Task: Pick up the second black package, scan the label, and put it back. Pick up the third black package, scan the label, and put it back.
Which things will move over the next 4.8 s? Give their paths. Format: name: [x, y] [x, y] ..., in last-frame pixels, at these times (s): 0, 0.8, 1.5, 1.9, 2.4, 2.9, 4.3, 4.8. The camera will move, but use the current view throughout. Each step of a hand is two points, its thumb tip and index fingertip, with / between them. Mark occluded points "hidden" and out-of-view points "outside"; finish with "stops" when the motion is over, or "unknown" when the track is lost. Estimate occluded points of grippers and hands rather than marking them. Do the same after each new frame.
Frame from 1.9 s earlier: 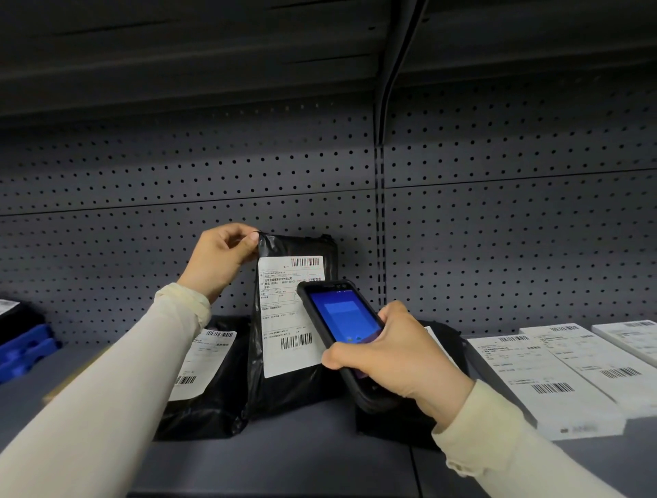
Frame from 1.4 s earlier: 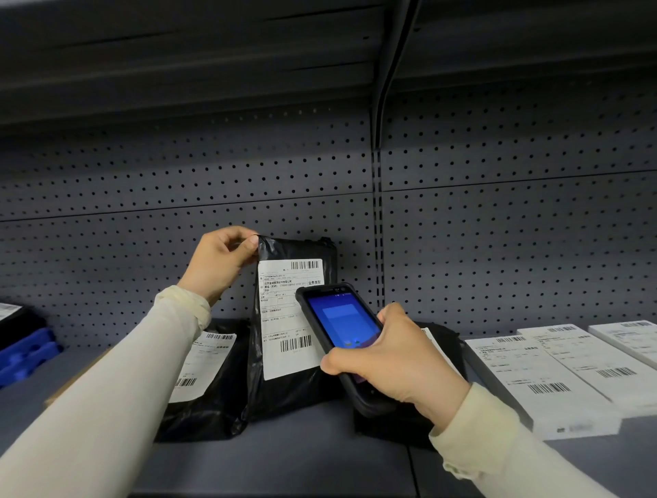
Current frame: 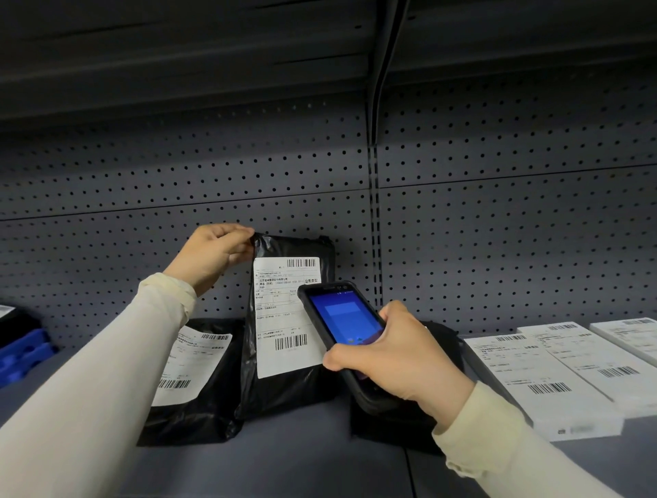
handheld barcode scanner: [349, 331] [352, 329] [370, 312] [383, 304] [385, 307] [373, 307] [231, 314] [229, 301]
black package with white label: [288, 323] [288, 323] [292, 322] [311, 350] [291, 367] [284, 387] stops
left hand: [251, 231]/[257, 235] [254, 235]/[257, 243] [259, 234]/[266, 248] [291, 285]/[289, 297] [282, 316]/[284, 321] [288, 294]/[289, 271] [173, 315]/[173, 287] [165, 321]/[181, 319]
right hand: [323, 355]/[367, 322] [327, 352]/[372, 319] [348, 329]/[384, 306] [360, 321]/[396, 297] [365, 325]/[402, 295] [354, 327]/[388, 300] [209, 337]/[254, 306] [209, 324]/[246, 294]

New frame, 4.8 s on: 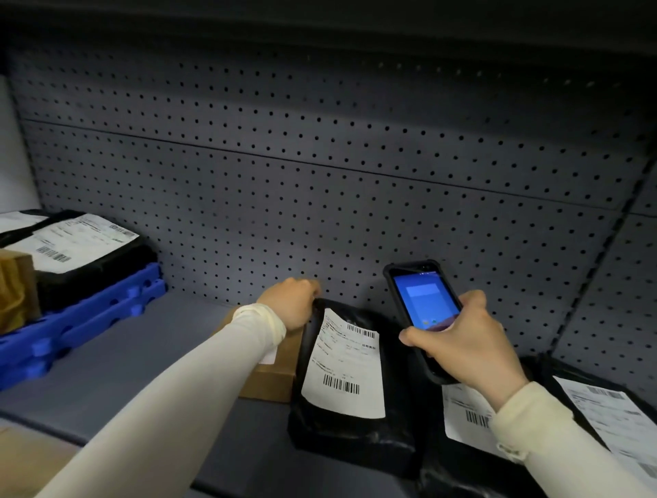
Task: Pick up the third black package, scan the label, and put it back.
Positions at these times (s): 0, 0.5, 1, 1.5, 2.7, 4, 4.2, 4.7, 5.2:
handheld barcode scanner: [429, 310] [429, 308] [437, 314] [440, 317] [450, 324] [442, 350] [442, 352] [441, 362] [440, 355]
black package with white label: [349, 378] [349, 378] [349, 378] [347, 381] [366, 359] [397, 343] [393, 347] [392, 349] [381, 340]
left hand: [305, 297]/[316, 298] [301, 302]/[320, 302] [315, 319]/[328, 317] [340, 305]/[326, 327] [327, 259]/[335, 264] [330, 217]/[327, 226] [326, 219]/[323, 228] [324, 220]/[322, 228] [323, 226]/[323, 227]
right hand: [402, 331]/[449, 307] [408, 330]/[448, 307] [417, 335]/[459, 309] [420, 340]/[461, 310] [427, 348]/[478, 318] [421, 390]/[455, 344] [421, 391]/[455, 345] [420, 407]/[454, 364] [416, 388]/[453, 353]

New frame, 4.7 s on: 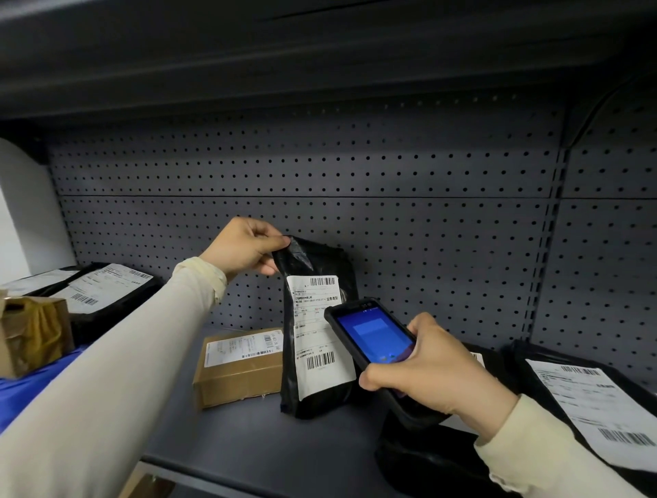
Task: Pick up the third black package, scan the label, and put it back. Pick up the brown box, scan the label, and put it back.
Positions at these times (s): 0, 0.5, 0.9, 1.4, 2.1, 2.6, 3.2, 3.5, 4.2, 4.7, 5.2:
handheld barcode scanner: [380, 344] [383, 340] [395, 320] [410, 305] [419, 307] [407, 307] [365, 305] [336, 302] [332, 311] [328, 299] [309, 300]
black package with white label: [319, 331] [317, 328] [318, 325] [337, 348] [345, 368] [343, 381] stops
small brown cardboard box: [242, 365] [242, 365] [242, 365] [242, 365] [242, 365] [242, 365] [242, 365] [242, 365] [252, 359] [233, 358] [206, 353]
left hand: [288, 240]/[287, 248] [290, 246]/[291, 247] [292, 249]/[296, 257] [306, 271]/[314, 279] [319, 303]/[318, 307] [323, 307]/[325, 305] [286, 300]/[292, 267] [251, 310]/[246, 273] [260, 369]/[239, 334] [243, 376]/[227, 343] [231, 352]/[222, 348]
right hand: [358, 381]/[397, 346] [360, 368]/[399, 339] [374, 345]/[412, 319] [387, 328]/[432, 295] [399, 331]/[440, 303] [386, 328]/[431, 300] [344, 326]/[386, 299] [314, 323]/[356, 300] [312, 334]/[351, 306] [305, 318]/[352, 288] [284, 320]/[338, 284]

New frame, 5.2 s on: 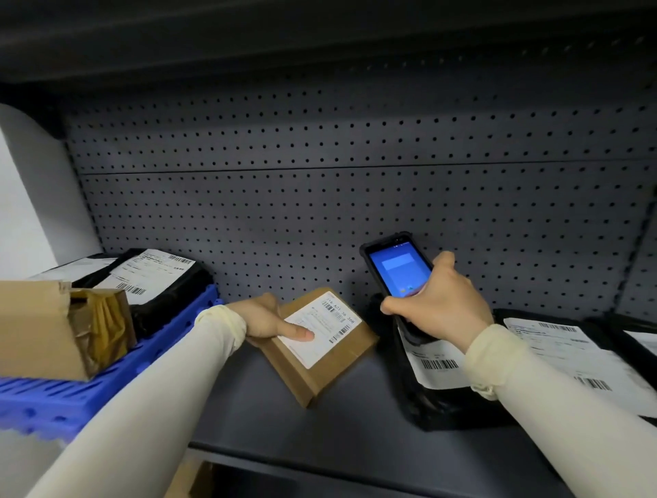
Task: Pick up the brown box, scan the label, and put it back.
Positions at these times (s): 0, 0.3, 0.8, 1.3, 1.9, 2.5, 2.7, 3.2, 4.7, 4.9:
handheld barcode scanner: [402, 279] [403, 280] [402, 283] [408, 281] [396, 297] [383, 335] [385, 340] [382, 343] [390, 295] [394, 295]
small brown cardboard box: [314, 342] [310, 327] [312, 310] [318, 312] [310, 303] [319, 316] [318, 316] [316, 316] [316, 357] [317, 360]
left hand: [315, 338]/[296, 334] [295, 291]/[287, 325] [297, 308]/[295, 246] [312, 281]/[303, 257] [283, 258]/[271, 254] [286, 273]/[278, 276] [284, 269]/[275, 275] [283, 268]/[275, 275] [294, 305]/[296, 320] [299, 312]/[298, 324]
right hand: [382, 302]/[429, 261] [382, 305]/[424, 270] [383, 309]/[425, 273] [391, 308]/[431, 270] [383, 329]/[418, 290] [371, 376]/[400, 321] [373, 381]/[401, 328] [372, 384]/[396, 327] [369, 319]/[407, 293] [372, 318]/[412, 293]

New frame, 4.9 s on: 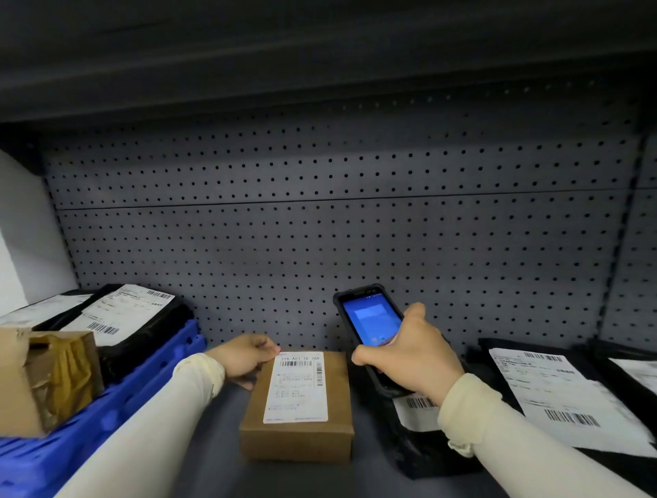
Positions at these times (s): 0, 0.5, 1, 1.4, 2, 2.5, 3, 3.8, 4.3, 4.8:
handheld barcode scanner: [375, 330] [374, 330] [380, 331] [487, 331] outside outside outside outside outside outside
left hand: [280, 348]/[280, 361] [294, 328]/[285, 294] [305, 333]/[295, 300] [406, 318]/[384, 276] outside/[638, 271] outside outside outside outside outside
right hand: [353, 356]/[394, 327] [352, 351]/[396, 319] [360, 356]/[400, 332] [467, 354]/[512, 321] outside outside outside outside outside outside

